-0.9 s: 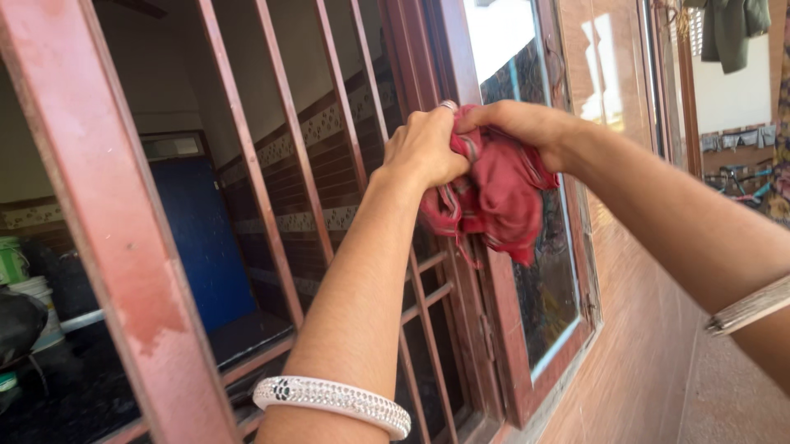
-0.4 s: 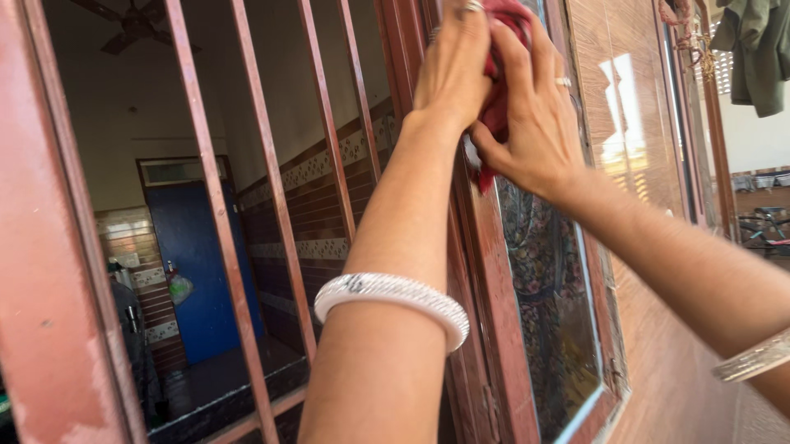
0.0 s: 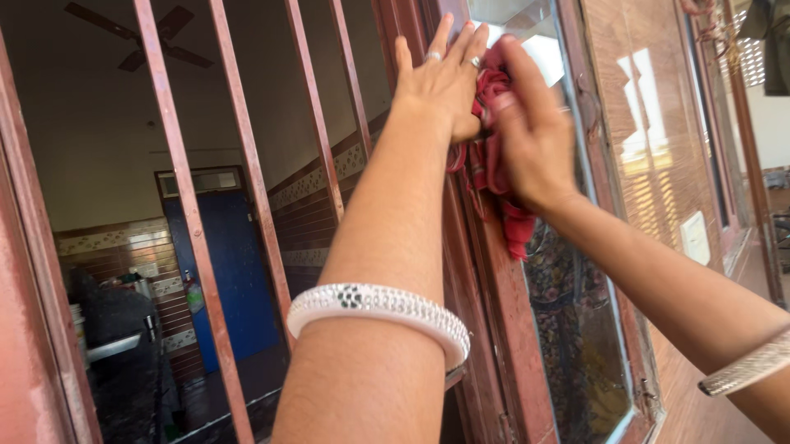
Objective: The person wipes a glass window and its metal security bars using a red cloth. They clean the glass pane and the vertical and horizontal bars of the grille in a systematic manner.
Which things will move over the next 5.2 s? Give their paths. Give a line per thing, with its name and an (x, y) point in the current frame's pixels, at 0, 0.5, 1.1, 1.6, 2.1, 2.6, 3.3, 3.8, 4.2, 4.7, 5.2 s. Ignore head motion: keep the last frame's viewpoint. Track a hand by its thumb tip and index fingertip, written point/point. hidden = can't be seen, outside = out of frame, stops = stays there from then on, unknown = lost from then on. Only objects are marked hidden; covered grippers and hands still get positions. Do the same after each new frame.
red cloth: (496, 142) (513, 115) (516, 109) (543, 97) outside outside outside (527, 17) (551, 80) (489, 53) (506, 26)
left hand: (473, 131)/(481, 30) (457, 97)/(477, 0) (455, 119)/(483, 61) (465, 61)/(465, 18) outside outside outside (471, 16)/outside (497, 67)/(516, 14) (453, 40)/outside (455, 15)/outside
right hand: (504, 108)/(504, 58) (486, 91)/(488, 28) (507, 105)/(529, 51) (493, 56)/(479, 5) outside outside outside outside (522, 54)/(542, 24) (468, 21)/outside outside

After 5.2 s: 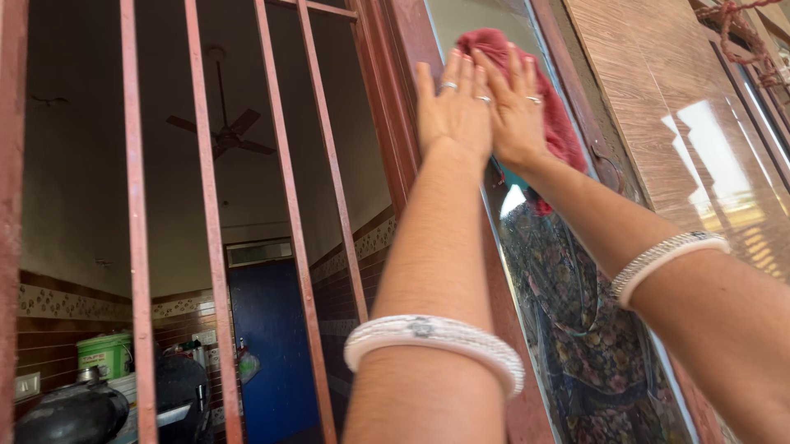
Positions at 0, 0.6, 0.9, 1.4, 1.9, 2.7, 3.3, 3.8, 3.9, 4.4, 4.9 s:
red cloth: (525, 111) (575, 175) (569, 202) (541, 237) (545, 231) (578, 308) (560, 241) (565, 251) (573, 261) (542, 237) (561, 247)
left hand: (477, 108)/(479, 60) (529, 177)/(532, 143) (526, 193)/(531, 156) (501, 240)/(512, 193) (494, 180)/(486, 150) (572, 275)/(523, 224) (546, 190)/(514, 166) (559, 214)/(509, 174) (567, 232)/(508, 188) (517, 230)/(452, 198) (517, 227)/(479, 214)
right hand: (478, 92)/(478, 51) (550, 156)/(556, 122) (526, 179)/(540, 148) (517, 248)/(520, 214) (470, 226)/(475, 173) (510, 296)/(533, 241) (498, 212)/(521, 178) (504, 227)/(531, 193) (508, 247)/(528, 208) (468, 259)/(452, 219) (471, 249)/(476, 228)

